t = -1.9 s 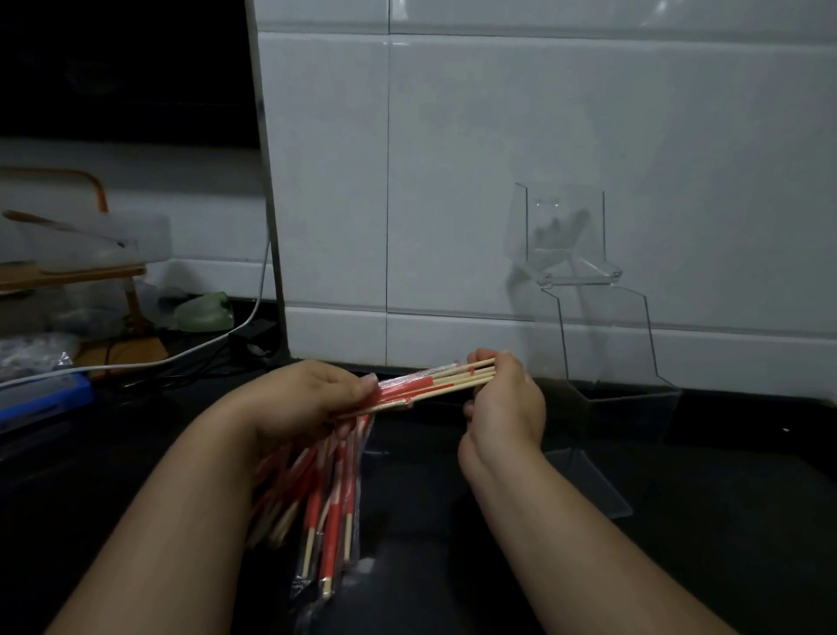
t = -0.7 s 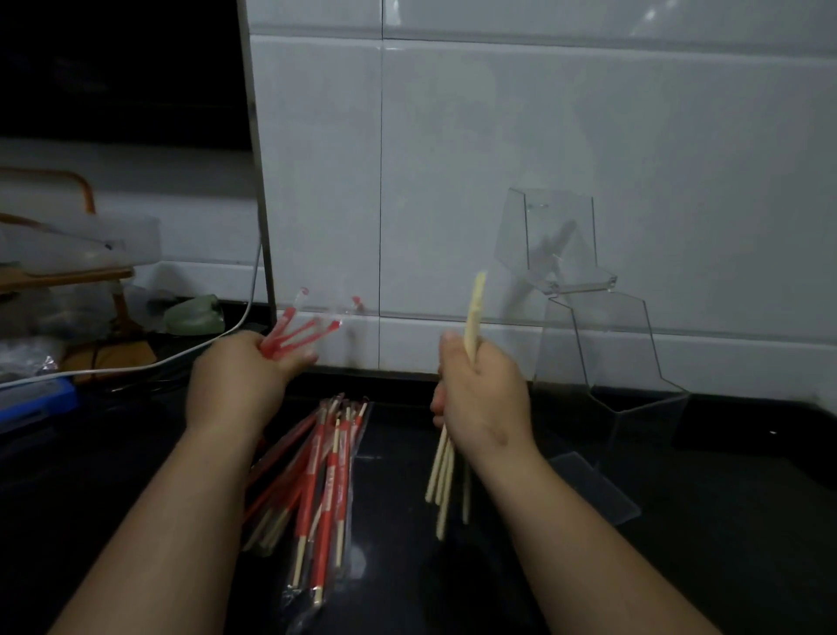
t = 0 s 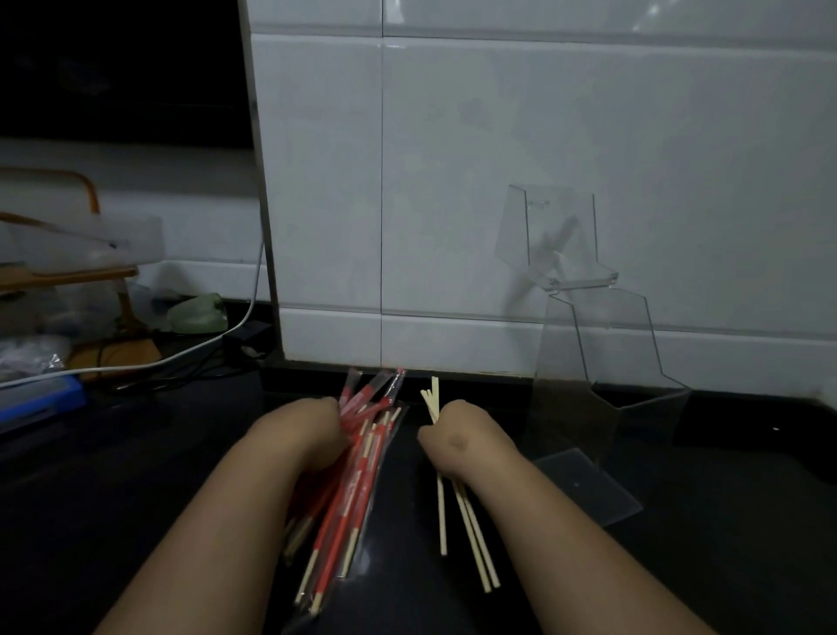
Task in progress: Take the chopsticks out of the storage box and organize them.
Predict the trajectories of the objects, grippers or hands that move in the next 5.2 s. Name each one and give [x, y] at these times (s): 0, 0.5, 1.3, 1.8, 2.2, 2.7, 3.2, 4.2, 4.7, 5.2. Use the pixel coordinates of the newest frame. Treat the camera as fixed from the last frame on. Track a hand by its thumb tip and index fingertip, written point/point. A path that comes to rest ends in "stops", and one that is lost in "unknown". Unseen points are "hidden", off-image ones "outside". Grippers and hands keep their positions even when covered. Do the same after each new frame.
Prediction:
bunch of wooden chopsticks: [456, 482] [459, 499] [466, 501] [469, 503] [468, 501] [469, 504] [466, 503] [472, 501] [476, 503] [468, 522]
bunch of wooden chopsticks: [340, 498] [363, 504] [382, 504] [408, 508] stops
bunch of red plastic wrappers: [351, 412] [365, 412] [362, 421] [332, 428] [329, 416] [339, 447] [337, 444] [310, 430] [302, 472] [307, 506]
left hand: [347, 429]/[334, 415] [356, 429]/[345, 418] [355, 459]/[359, 426] [336, 453]/[324, 389] [320, 417]/[325, 406] [352, 442]/[327, 405] [354, 409]/[343, 409] [308, 443]/[311, 417] [325, 458]/[331, 430] [380, 446]/[388, 422]
right hand: [429, 425]/[437, 434] [443, 448]/[449, 444] [443, 446]/[453, 448] [440, 445]/[455, 444] [439, 444]/[452, 436] [434, 444]/[449, 440] [433, 443]/[450, 438] [447, 442]/[451, 427] [464, 449]/[458, 438] [390, 444]/[428, 451]

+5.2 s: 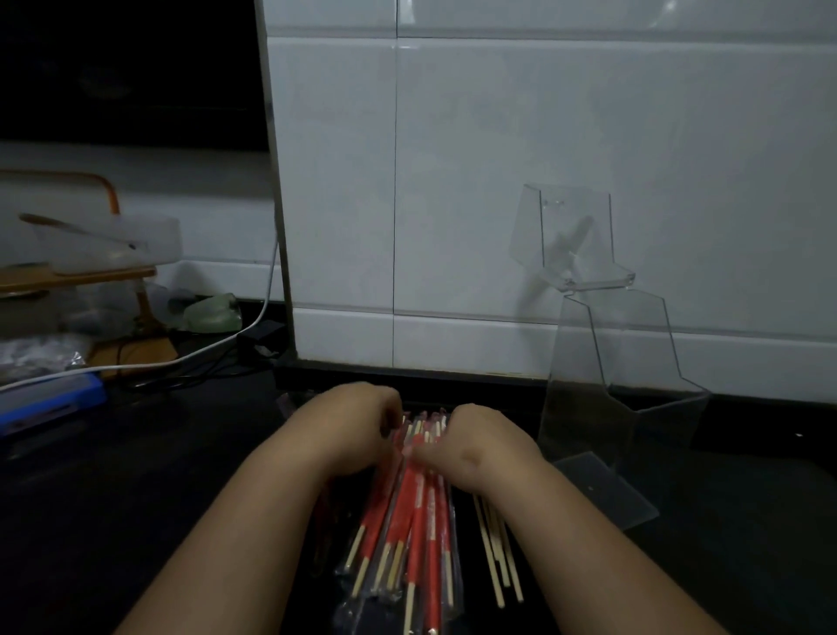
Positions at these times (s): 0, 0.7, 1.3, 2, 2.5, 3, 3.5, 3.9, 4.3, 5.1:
bunch of wooden chopsticks: [420, 513] [432, 508] [433, 508] [437, 511] [438, 507] [450, 468] [428, 392] [402, 404] [389, 382] [357, 377]
bunch of red plastic wrappers: [320, 504] [326, 495] [333, 488] [319, 425] [324, 420] [303, 427] [258, 443] stops
left hand: [392, 446]/[400, 422] [380, 466]/[388, 437] [353, 463]/[365, 446] [339, 415]/[316, 410] [353, 408]/[325, 390] [386, 367]/[388, 372] [409, 328]/[422, 332] [402, 331]/[414, 339] [380, 316]/[391, 328] [310, 320]/[328, 324]
right hand: [403, 444]/[441, 452] [411, 453]/[437, 435] [402, 447]/[438, 416] [404, 458]/[437, 417] [414, 455]/[437, 416] [425, 408]/[449, 371] [420, 365]/[416, 333] [392, 385]/[414, 382] [380, 401]/[386, 419] [441, 345]/[416, 382]

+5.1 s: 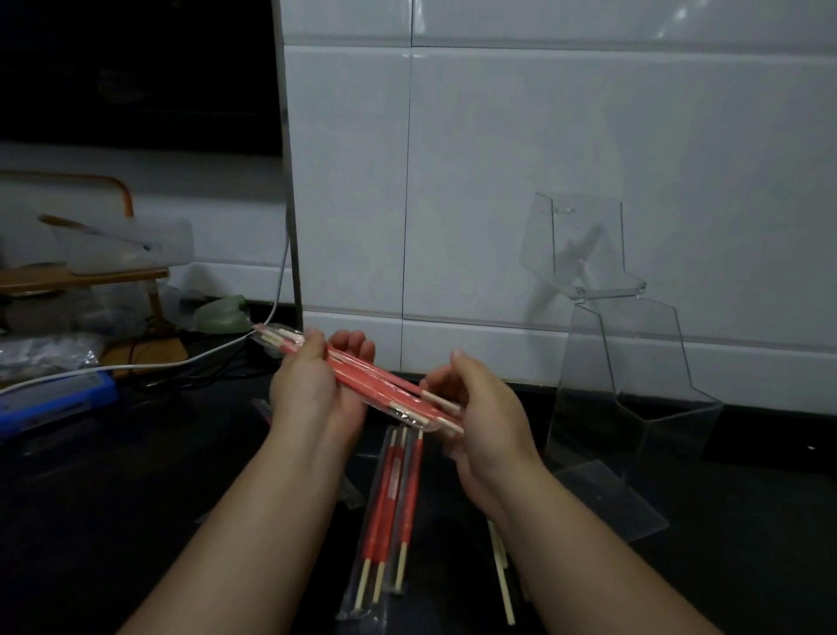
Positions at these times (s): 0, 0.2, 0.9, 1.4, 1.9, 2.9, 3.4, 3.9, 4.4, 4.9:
bunch of wooden chopsticks: [366, 381] [384, 383] [395, 366] [421, 340] [404, 370] [406, 383] [425, 372] [448, 360] [476, 349] [469, 354]
bunch of red plastic wrappers: hidden hidden hidden hidden hidden [377, 390] [370, 380] [364, 373] [361, 367] [368, 364]
left hand: [320, 324]/[338, 328] [348, 323]/[355, 332] [380, 320]/[398, 339] [439, 331]/[456, 342] [431, 364]/[425, 382] [417, 403]/[390, 398] [399, 384]/[362, 392] [388, 371]/[349, 383] [369, 366]/[338, 386] [376, 366]/[358, 381]
right hand: [450, 350]/[425, 388] [457, 359]/[435, 373] [473, 361]/[450, 361] [500, 349]/[465, 350] [505, 331]/[481, 323] [486, 323]/[474, 364] [502, 322]/[485, 352] [530, 309]/[506, 344] [568, 293]/[543, 338] [542, 297]/[528, 346]

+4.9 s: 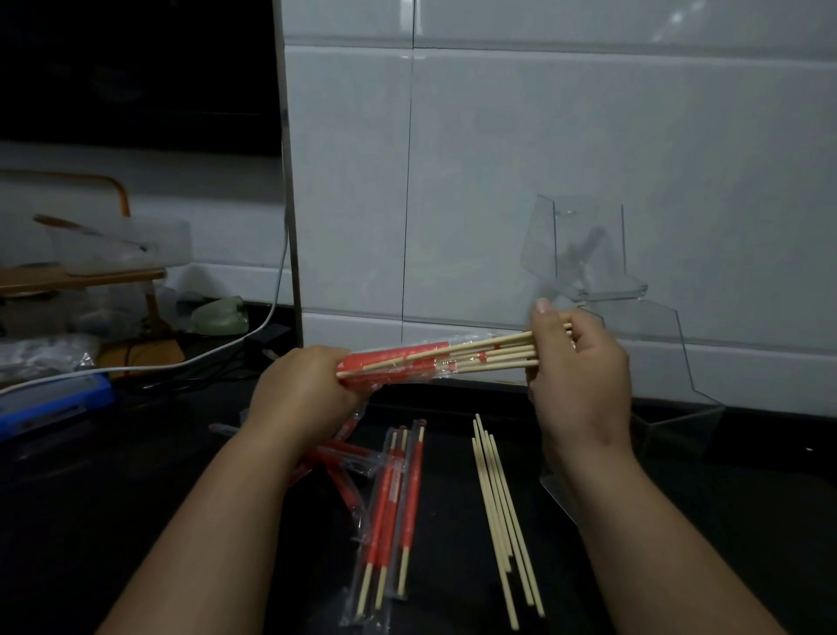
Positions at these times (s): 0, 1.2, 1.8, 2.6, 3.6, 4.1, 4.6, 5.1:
bunch of wooden chopsticks: [471, 356] [564, 309] [535, 326] [528, 331] [523, 335] [480, 365] [482, 364] [477, 356]
bunch of red plastic wrappers: [369, 367] [338, 384] [342, 418] [350, 424] [359, 423] [346, 484] stops
left hand: [377, 368]/[359, 383] [338, 399]/[324, 403] [336, 431]/[320, 401] [340, 434]/[347, 381] [361, 440]/[351, 394] [444, 407]/[425, 388] [447, 404]/[448, 410] [464, 425]/[445, 433]
right hand: [544, 299]/[531, 348] [645, 255]/[642, 270] [598, 277]/[596, 292] [587, 284]/[583, 299] [580, 286]/[573, 301] [528, 303]/[526, 327] [443, 366]/[443, 359] [456, 345]/[444, 366]

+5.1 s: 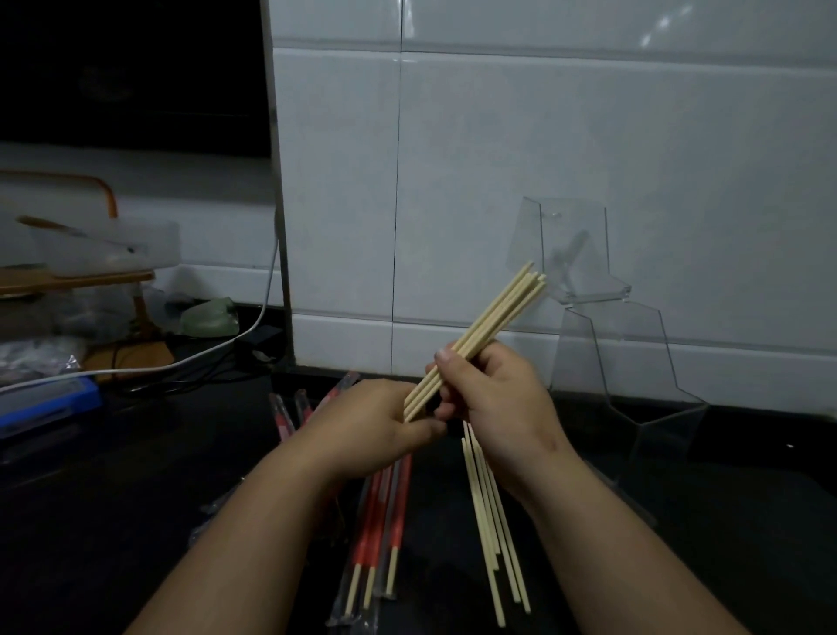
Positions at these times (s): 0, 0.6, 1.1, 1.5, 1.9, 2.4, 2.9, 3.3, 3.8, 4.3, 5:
bunch of wooden chopsticks: [460, 356] [469, 501] [476, 522] [479, 517] [475, 522] [487, 523] [482, 516] stops
bunch of red-wrapped chopsticks: [379, 518] [379, 518] [379, 518] [379, 518] [379, 518] [379, 518] [377, 515] [396, 520] [426, 527] [431, 528] [435, 526]
left hand: [452, 425]/[434, 433] [375, 418]/[409, 410] [391, 406]/[402, 403] [403, 410]/[415, 406] [401, 411]/[414, 407] [396, 414]/[407, 412] [363, 442]/[385, 437] [359, 438]/[379, 429] stops
right hand: [444, 346]/[432, 367] [437, 462]/[451, 459] [440, 482]/[470, 461] [443, 412]/[467, 388] [426, 463]/[461, 454] [452, 472]/[466, 468] [368, 464]/[391, 474] [384, 483]/[415, 436] [411, 482]/[428, 420] [412, 479]/[427, 416] [409, 483]/[431, 425]

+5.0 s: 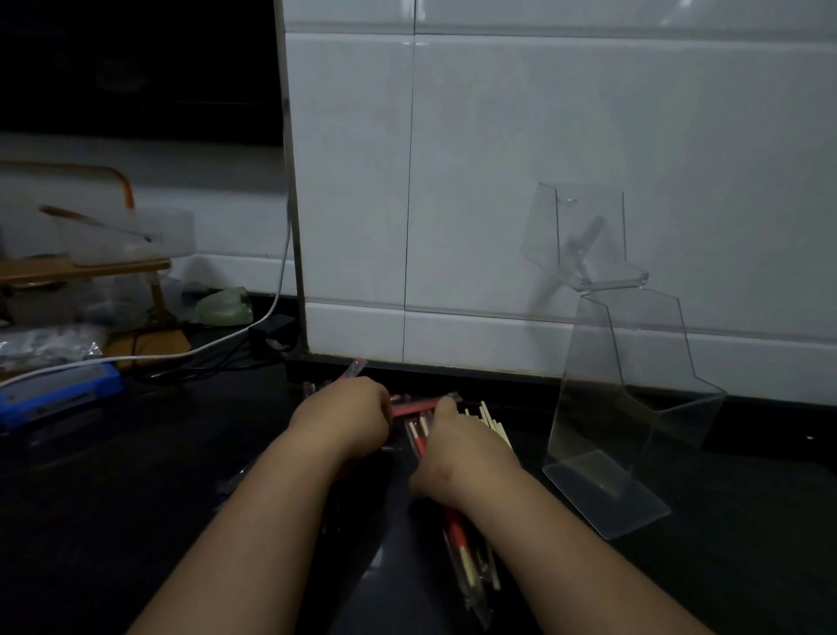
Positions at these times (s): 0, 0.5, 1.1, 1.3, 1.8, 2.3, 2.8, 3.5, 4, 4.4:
bunch of red-wrapped chopsticks: [447, 511] [450, 517] [446, 459] [429, 450] [407, 371] [391, 363] [418, 360] [407, 348] [433, 404] [479, 349]
left hand: [374, 425]/[391, 420] [381, 421]/[391, 419] [405, 343]/[418, 377] [424, 344]/[425, 384] [374, 315]/[390, 327] [343, 306]/[355, 325] [395, 314]/[411, 334] [422, 327]/[430, 358] [465, 425]/[431, 433] [429, 383]/[412, 392]
right hand: [421, 469]/[443, 412] [421, 467]/[438, 405] [420, 420]/[448, 388] [404, 424]/[435, 390] [404, 407]/[423, 437] [441, 345]/[439, 371] [494, 337]/[469, 346] [501, 330]/[471, 333] [501, 319]/[477, 343] [575, 299]/[534, 309]

